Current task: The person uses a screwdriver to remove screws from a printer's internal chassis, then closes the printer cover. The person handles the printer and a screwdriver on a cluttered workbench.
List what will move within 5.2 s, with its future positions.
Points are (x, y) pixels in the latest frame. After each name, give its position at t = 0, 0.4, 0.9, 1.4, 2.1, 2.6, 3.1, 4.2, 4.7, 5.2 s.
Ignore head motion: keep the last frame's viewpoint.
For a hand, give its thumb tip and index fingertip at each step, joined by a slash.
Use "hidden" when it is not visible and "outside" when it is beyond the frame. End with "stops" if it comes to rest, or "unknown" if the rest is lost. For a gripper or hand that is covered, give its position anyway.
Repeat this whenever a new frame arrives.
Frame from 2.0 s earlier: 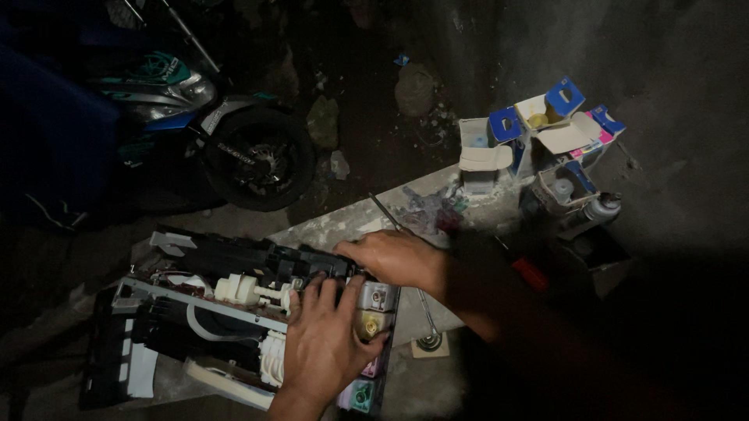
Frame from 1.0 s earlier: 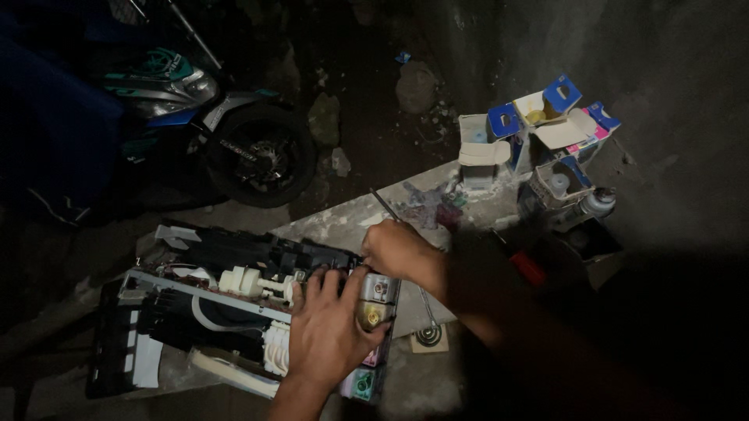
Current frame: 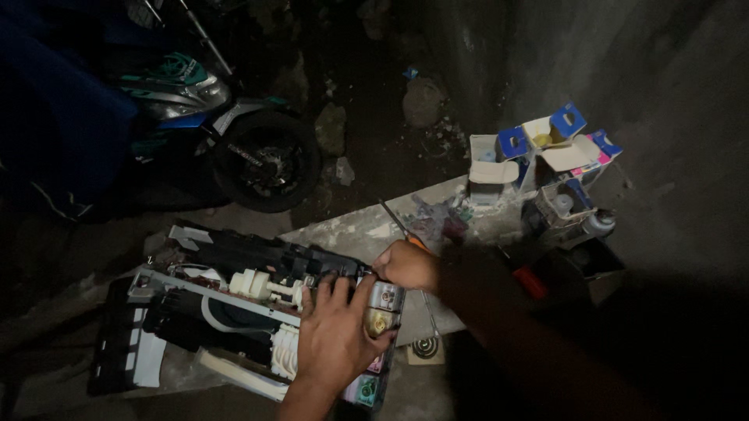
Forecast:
orange-handled screwdriver: (410, 236) (410, 236) (410, 236) (410, 236) (408, 231) (428, 278) (438, 293) (442, 290) (439, 288) (434, 285)
right hand: (378, 271)/(375, 272) (381, 274)/(372, 275) (401, 280)/(372, 270) (393, 277)/(372, 266) (408, 260)/(412, 240) (439, 307)/(427, 270) (450, 309)/(432, 281) (450, 297)/(430, 270) stops

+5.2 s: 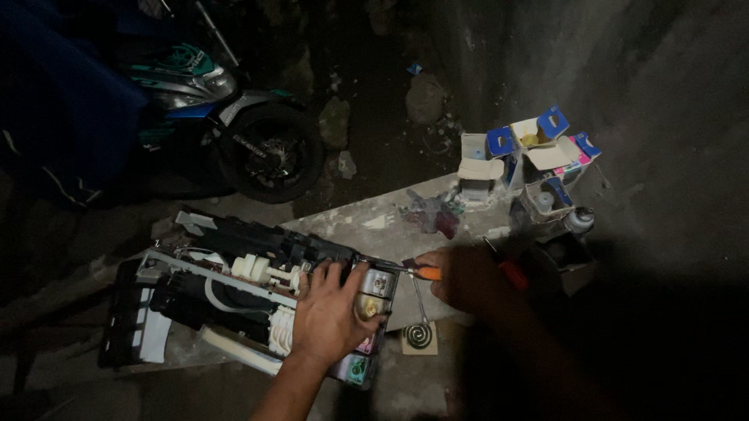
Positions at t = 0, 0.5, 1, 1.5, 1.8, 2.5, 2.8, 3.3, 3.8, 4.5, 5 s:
orange-handled screwdriver: (425, 272) (426, 268) (427, 268) (427, 269) (429, 267) (430, 266) (419, 246) (376, 224) stops
left hand: (378, 324)/(363, 259) (379, 322)/(363, 257) (379, 322)/(365, 256) (380, 321)/(364, 257) (381, 321)/(364, 257) (380, 322)/(364, 258) (378, 323)/(363, 258) (378, 321)/(363, 257) (376, 322)/(365, 259) (375, 323)/(348, 265) (374, 318)/(350, 275)
right hand: (436, 288)/(423, 261) (445, 284)/(429, 263) (441, 279)/(424, 264) (445, 283)/(427, 267) (445, 280)/(430, 263) (443, 275)/(436, 265) (427, 263)/(424, 245) (377, 262)/(372, 255) (379, 261)/(375, 257) (370, 260)/(366, 254) (370, 259)/(366, 253)

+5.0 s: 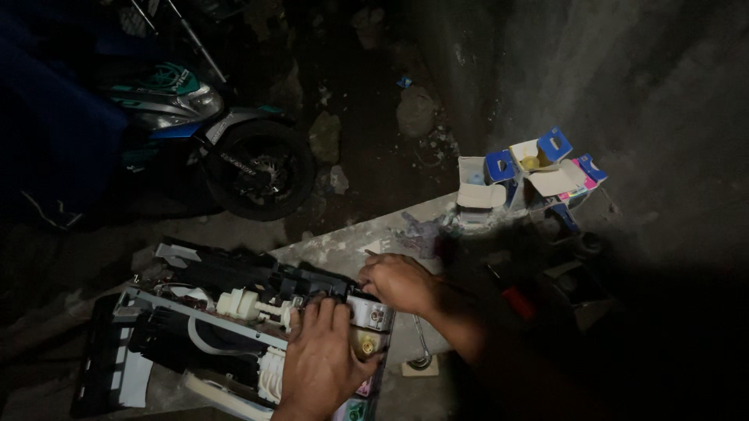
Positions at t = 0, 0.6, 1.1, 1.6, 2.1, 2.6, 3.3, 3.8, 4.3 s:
orange-handled screwdriver: (371, 253) (371, 253) (371, 253) (420, 277) (431, 308) (427, 302) stops
left hand: (375, 359)/(348, 313) (372, 360)/(349, 302) (375, 364)/(348, 290) stops
right hand: (368, 291)/(363, 284) (363, 293)/(362, 282) (376, 272)/(371, 269) (433, 292)/(432, 276) (447, 320)/(431, 303) (438, 313)/(429, 300) (440, 314)/(425, 295) (443, 308)/(434, 299) (442, 303)/(441, 308)

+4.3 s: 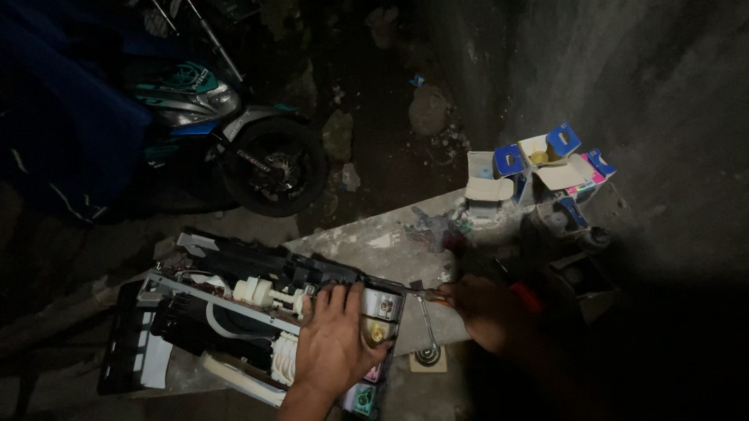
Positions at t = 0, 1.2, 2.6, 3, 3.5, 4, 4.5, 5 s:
right hand: (449, 295)/(448, 300) (453, 303)/(441, 290) (435, 314)/(442, 305) (437, 301)/(443, 299) (434, 310)/(433, 288) (433, 300)/(435, 290) (430, 316)/(439, 299) (435, 296)/(446, 297)

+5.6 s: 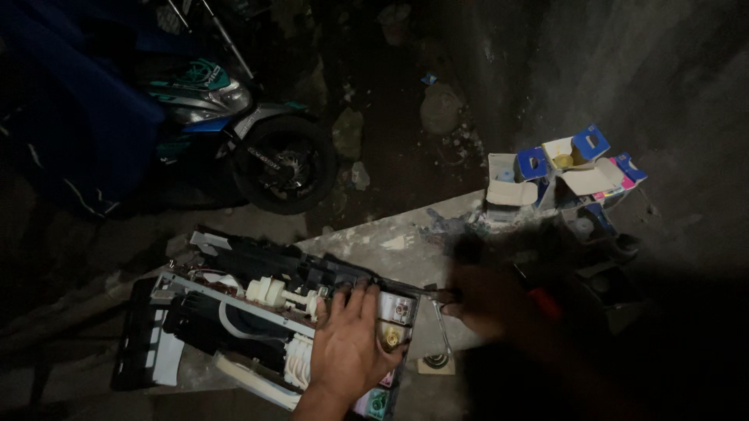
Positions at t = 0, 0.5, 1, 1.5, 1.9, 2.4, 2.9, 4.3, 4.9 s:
orange-handled screwdriver: (446, 297) (443, 297) (443, 297) (445, 290) (448, 299) (433, 295) (437, 292) (467, 302) (451, 304)
left hand: (402, 351)/(371, 280) (401, 354)/(370, 281) (402, 350)/(373, 281) (403, 354)/(371, 280) (404, 355)/(363, 282) (405, 354)/(365, 283) (405, 351)/(371, 278) (404, 347)/(370, 281) (376, 343)/(376, 300)
right hand: (448, 312)/(462, 305) (443, 311)/(457, 303) (440, 311)/(455, 296) (436, 311)/(448, 288) (439, 313)/(440, 297) (445, 310)/(429, 291) (445, 301)/(427, 284) (451, 315)/(455, 308) (434, 306)/(448, 307)

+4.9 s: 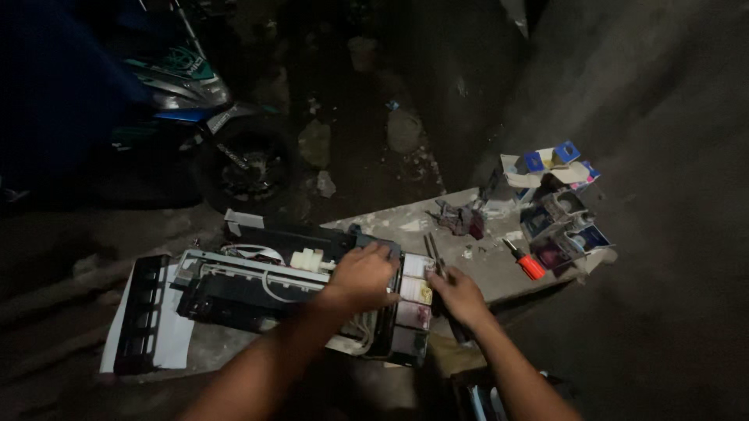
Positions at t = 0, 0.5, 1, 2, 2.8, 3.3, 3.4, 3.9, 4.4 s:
orange-handled screwdriver: (442, 274) (443, 306) (442, 280) (456, 282) (489, 288) (480, 315) (470, 314) (465, 324) (466, 323)
opened inkjet printer: (302, 292) (301, 287) (304, 282) (304, 278) (307, 273) (309, 265) (312, 266) (326, 271) (325, 269)
left hand: (395, 302)/(391, 267) (392, 327)/(395, 264) (393, 278)/(388, 251) (392, 276)/(391, 241) (392, 324)/(422, 278) (420, 301)/(411, 255) (419, 298)/(401, 240) (434, 293)/(390, 243) (429, 291)/(391, 247)
right hand: (431, 275)/(438, 278) (425, 298)/(430, 315) (420, 278)/(434, 289) (450, 288)/(452, 275) (483, 291)/(485, 276) (480, 326)/(477, 303) (472, 326)/(470, 299) (462, 333)/(459, 313) (467, 335)/(462, 312)

